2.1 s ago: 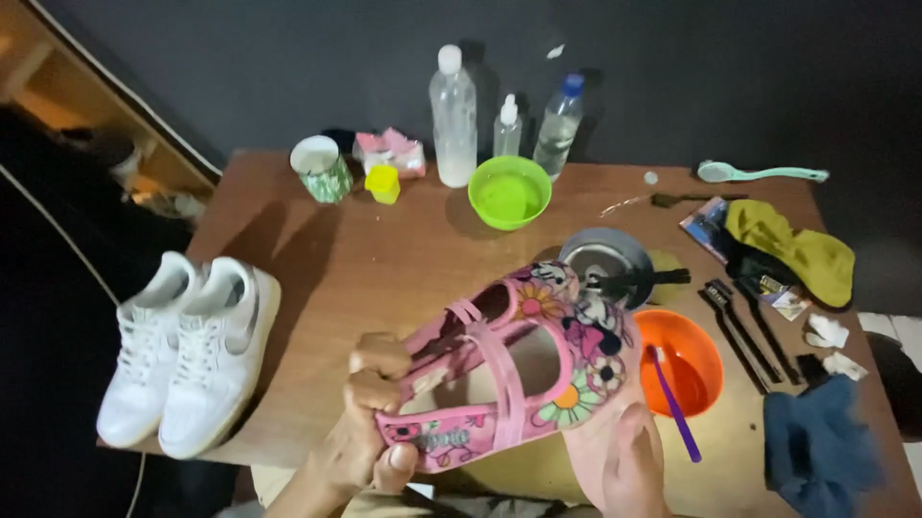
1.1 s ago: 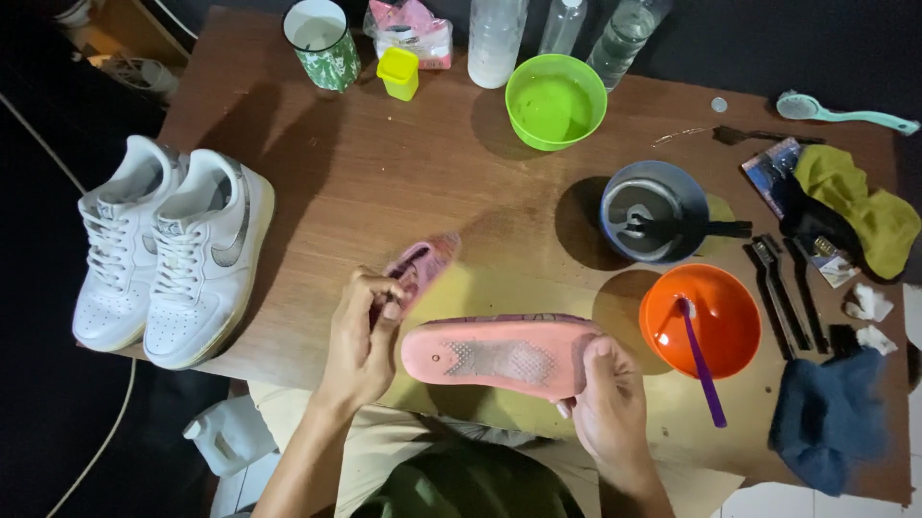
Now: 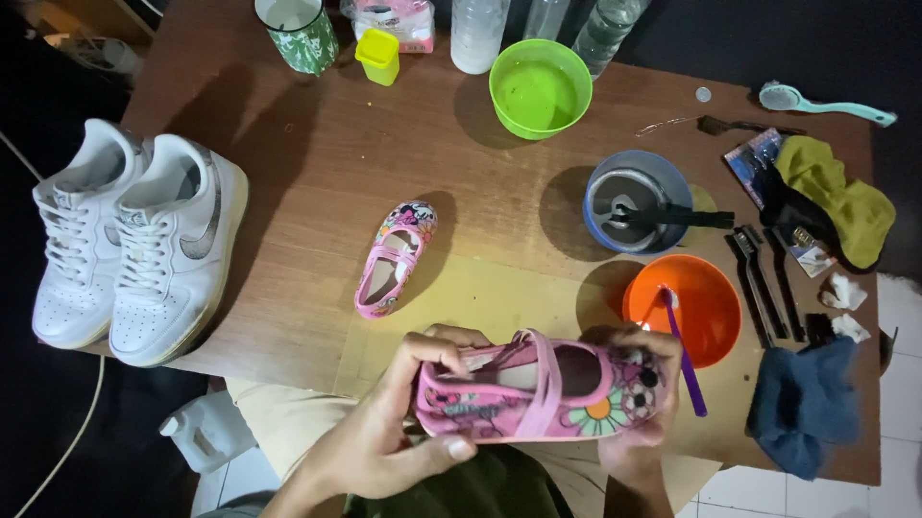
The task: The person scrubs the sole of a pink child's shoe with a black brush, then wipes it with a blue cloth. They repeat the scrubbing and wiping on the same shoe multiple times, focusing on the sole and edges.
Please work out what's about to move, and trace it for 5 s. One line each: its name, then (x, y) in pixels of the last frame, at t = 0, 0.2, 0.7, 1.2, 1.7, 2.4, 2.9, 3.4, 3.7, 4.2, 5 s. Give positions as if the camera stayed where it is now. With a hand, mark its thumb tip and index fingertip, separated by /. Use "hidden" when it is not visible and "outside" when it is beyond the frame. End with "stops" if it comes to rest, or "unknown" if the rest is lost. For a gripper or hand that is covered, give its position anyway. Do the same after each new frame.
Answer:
pink child's shoe: (536, 391) (548, 393) (581, 406) (586, 417) (569, 417) (472, 370) (460, 369) (475, 382) (476, 379) (462, 383) (451, 425)
orange plastic bowl: (681, 309) (681, 309) (681, 309) (681, 309) (681, 309) (681, 309) (681, 309) (681, 309) (683, 303) (752, 290) (749, 300)
left hand: (467, 433)/(466, 365) (487, 461)/(457, 400) (495, 430)/(487, 444) (490, 441)/(462, 382) (482, 434)/(464, 327) (430, 329)/(469, 303) (442, 312)/(484, 310) (460, 330)/(516, 324) (454, 332)/(498, 338) (451, 336)/(483, 336) (437, 353)/(472, 387)
right hand: (637, 451)/(622, 364) (672, 435)/(642, 320) (728, 487)/(696, 369) (742, 478)/(706, 387) (642, 436)/(662, 418) (520, 429)/(512, 385) (514, 446)/(512, 410) (621, 357)/(633, 332) (648, 348)/(655, 341) (726, 337)/(724, 323) (696, 207)/(680, 214)

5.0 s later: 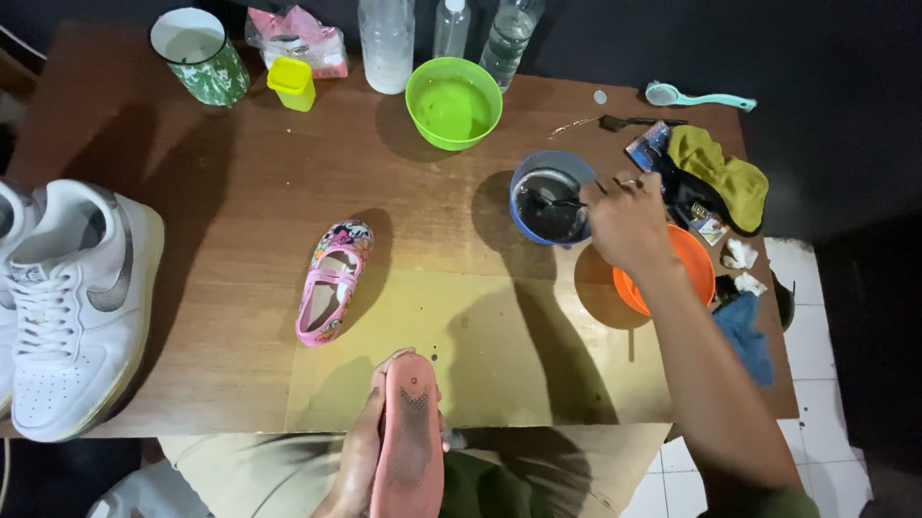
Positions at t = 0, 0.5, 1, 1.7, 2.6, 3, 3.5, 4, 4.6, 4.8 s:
pink child's shoe: (409, 439) (422, 452) (416, 467) (434, 470) (433, 475) (431, 474) (438, 470) (449, 485) (437, 475) (436, 472)
black brush: (583, 201) (597, 198) (595, 203) (531, 385) (513, 400) (520, 404) (531, 396) (556, 387) (502, 451) (511, 406)
left hand: (387, 370)/(426, 398) (383, 379)/(449, 392) (387, 402)/(437, 379) (394, 402)/(434, 385) (403, 415)/(446, 396) (391, 422)/(439, 396) (402, 423)/(448, 394) (429, 449)/(474, 413) (394, 426)/(445, 401) (394, 426)/(443, 400)
right hand: (607, 200)/(594, 208) (611, 217)/(612, 203) (623, 216)/(613, 216) (495, 416)/(526, 379) (481, 429)/(513, 388) (485, 464)/(497, 422) (506, 465)/(520, 437) (515, 449)/(544, 408) (471, 481)/(501, 432) (496, 451)/(522, 422)

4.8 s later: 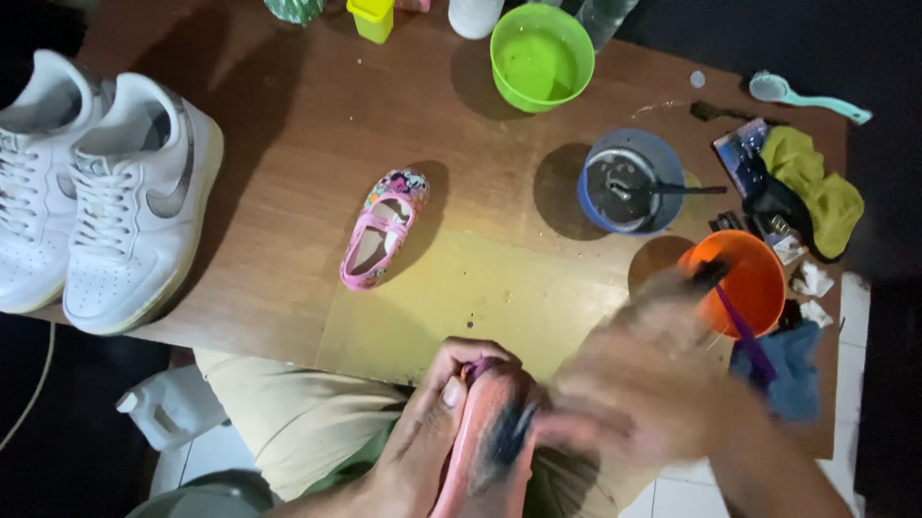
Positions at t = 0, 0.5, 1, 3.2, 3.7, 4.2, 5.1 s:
pink child's shoe: (490, 443) (485, 445) (485, 453) (497, 445) (490, 448) (491, 411) (481, 389)
black brush: (569, 391) (574, 417) (563, 419) (608, 441) (593, 459) (566, 384) (519, 402)
left hand: (455, 389)/(502, 371) (451, 391)/(494, 374) (454, 402)/(503, 386) (482, 420)/(534, 357) (401, 464)/outside (460, 401)/(490, 340) (481, 373)/(491, 342)
right hand: (548, 434)/(577, 409) (546, 460)/(561, 432) (550, 462)/(577, 427) (581, 470)/(614, 446) (573, 487)/(598, 461) (523, 424)/(544, 406) (508, 393)/(536, 388)

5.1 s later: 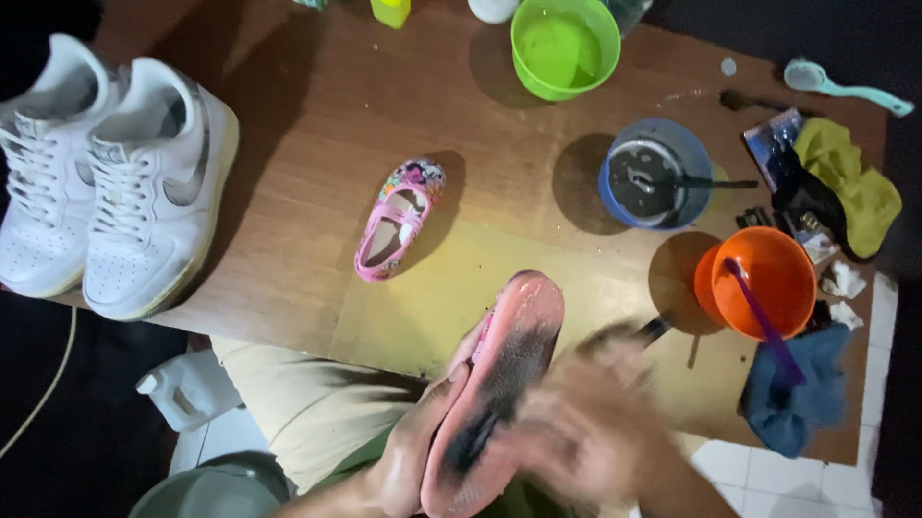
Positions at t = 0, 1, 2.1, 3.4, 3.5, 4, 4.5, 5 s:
pink child's shoe: (494, 394) (484, 394) (446, 428) (448, 375) (460, 383) (457, 409) (470, 410) (465, 416)
black brush: (533, 406) (555, 379) (622, 396) (703, 225) (718, 212) (713, 184) (536, 380) (541, 396)
left hand: (494, 376)/(506, 347) (455, 370)/(497, 301) (422, 355)/(496, 369) (409, 295)/(477, 296) (429, 306)/(496, 315) (420, 315)/(496, 304) (439, 327)/(504, 320) (428, 335)/(498, 326)
right hand: (522, 396)/(550, 392) (514, 395)/(557, 394) (577, 446)/(548, 299) (735, 240)/(721, 229) (722, 221)/(714, 219) (745, 183)/(746, 180) (515, 387)/(543, 378) (513, 401)/(550, 377)

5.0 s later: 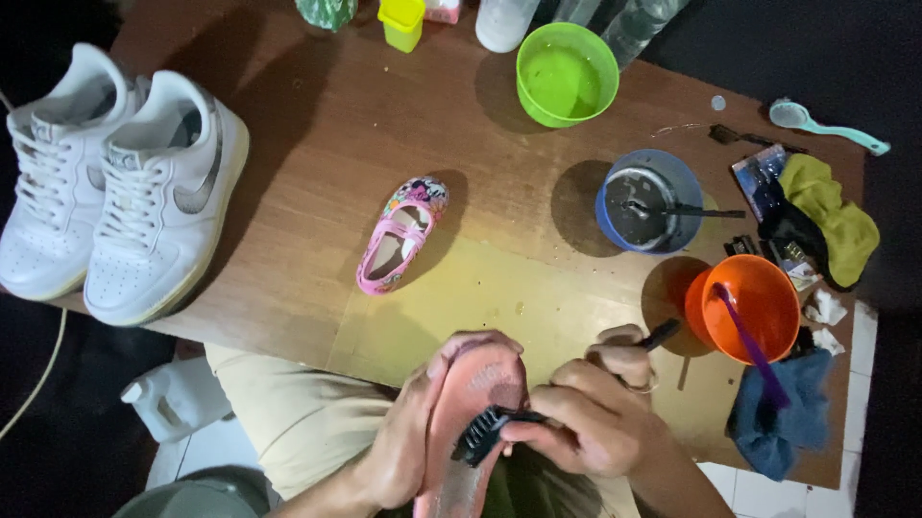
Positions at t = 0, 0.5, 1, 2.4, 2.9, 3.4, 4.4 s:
pink child's shoe: (470, 429) (492, 442) (495, 453) (468, 443) (472, 448) (476, 451) (482, 451)
black brush: (540, 413) (576, 408) (590, 386) (528, 432) (543, 467) (561, 434) (549, 381)
left hand: (437, 349)/(503, 343) (463, 393)/(535, 378) (466, 396)/(533, 394) (440, 365)/(517, 433) (436, 369)/(484, 367) (449, 373)/(514, 373) (467, 376)/(523, 370)
right hand: (514, 417)/(549, 395) (552, 416)/(578, 384) (524, 434)/(567, 410) (509, 433)/(545, 413) (577, 408)/(603, 442) (546, 451)/(576, 427) (519, 409)/(556, 394)

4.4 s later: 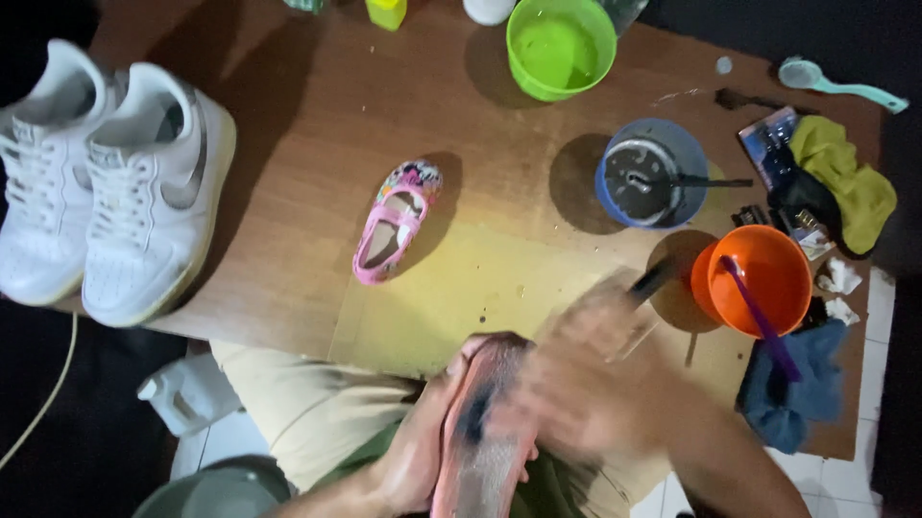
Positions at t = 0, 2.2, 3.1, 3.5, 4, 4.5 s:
pink child's shoe: (484, 432) (481, 436) (441, 391) (450, 348) (492, 316) (511, 306)
black brush: (547, 360) (548, 377) (649, 269) (627, 310) stops
blue cloth: (792, 384) (792, 384) (792, 384) (792, 384) (851, 421) (519, 377)
left hand: (464, 358)/(524, 349) (458, 356)/(540, 400) (407, 328)/(493, 384) (428, 281)/(470, 279) (437, 247)/(505, 258) (459, 269)/(551, 287)
right hand: (518, 389)/(555, 372) (533, 392)/(544, 366) (664, 298)/(663, 278) (686, 348)/(684, 338) (843, 409)/(856, 411) (499, 425)/(527, 359)

